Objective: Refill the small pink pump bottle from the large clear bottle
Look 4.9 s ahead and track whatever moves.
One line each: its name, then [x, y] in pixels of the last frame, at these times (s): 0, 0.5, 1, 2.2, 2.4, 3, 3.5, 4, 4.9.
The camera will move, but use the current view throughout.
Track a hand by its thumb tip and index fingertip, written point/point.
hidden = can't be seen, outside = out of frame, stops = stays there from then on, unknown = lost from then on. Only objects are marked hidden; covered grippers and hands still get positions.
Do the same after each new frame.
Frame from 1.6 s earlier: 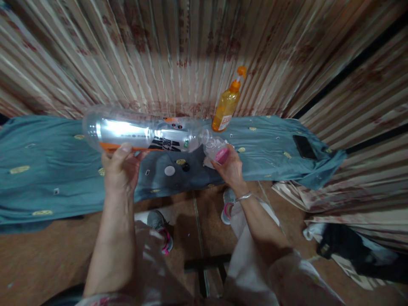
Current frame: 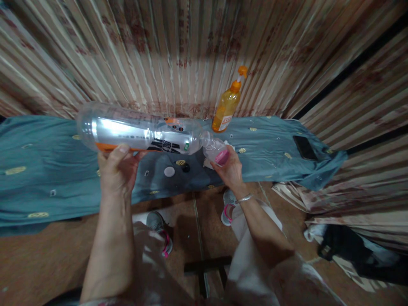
left hand: [133, 147]/[114, 126] [132, 146]/[112, 122] [132, 147]/[112, 122] [131, 147]/[106, 118] [132, 147]/[106, 118] [131, 147]/[104, 117] [132, 147]/[109, 121] [132, 148]/[110, 123] [134, 150]/[102, 118]

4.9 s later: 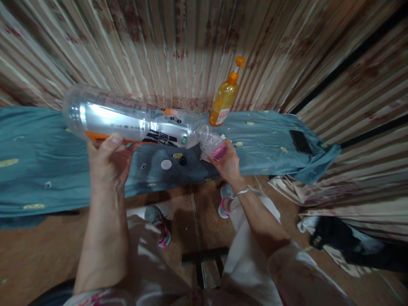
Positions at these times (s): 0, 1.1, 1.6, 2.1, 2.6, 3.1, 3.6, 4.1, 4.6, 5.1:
left hand: [128, 138]/[95, 104] [126, 139]/[104, 113] [125, 139]/[95, 106] [125, 139]/[96, 107] [125, 138]/[95, 105] [125, 138]/[100, 110] [125, 138]/[102, 113] [125, 137]/[99, 109] [124, 136]/[102, 112] [121, 138]/[110, 126]

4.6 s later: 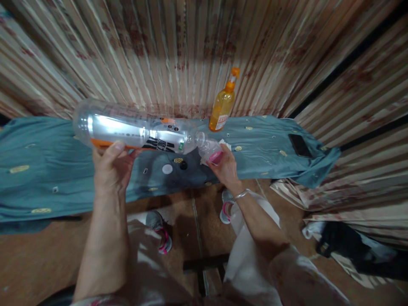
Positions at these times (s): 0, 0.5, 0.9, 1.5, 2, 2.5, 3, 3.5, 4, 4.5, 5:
left hand: [128, 143]/[109, 122] [126, 145]/[116, 134] [126, 145]/[119, 151] [123, 145]/[115, 138] [122, 145]/[115, 139] [125, 146]/[115, 139] [125, 145]/[119, 145] [124, 144]/[111, 130] [123, 144]/[116, 143] [123, 144]/[111, 129] [123, 144]/[109, 127]

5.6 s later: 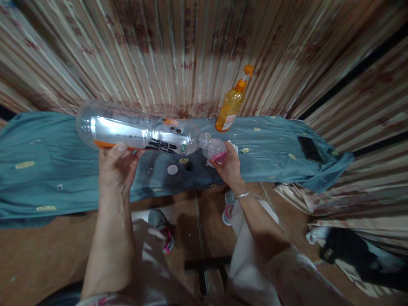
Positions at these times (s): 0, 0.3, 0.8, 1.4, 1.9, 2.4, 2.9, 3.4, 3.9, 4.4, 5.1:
left hand: [129, 145]/[121, 140] [129, 145]/[120, 132] [127, 145]/[119, 131] [128, 145]/[120, 143] [128, 145]/[117, 136] [129, 144]/[121, 140] [128, 146]/[120, 144] [132, 147]/[123, 145] [134, 146]/[124, 143] [133, 146]/[122, 142] [131, 146]/[123, 146]

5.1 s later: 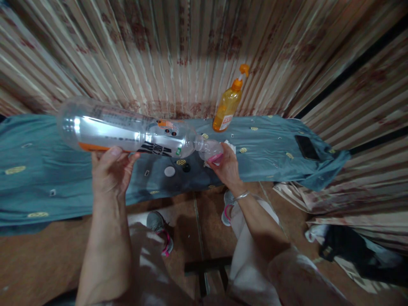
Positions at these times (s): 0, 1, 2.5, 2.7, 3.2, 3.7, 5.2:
left hand: [124, 149]/[116, 149] [125, 150]/[113, 144] [125, 150]/[115, 146] [126, 150]/[115, 145] [127, 148]/[116, 143] [129, 148]/[119, 143] [132, 147]/[120, 140]

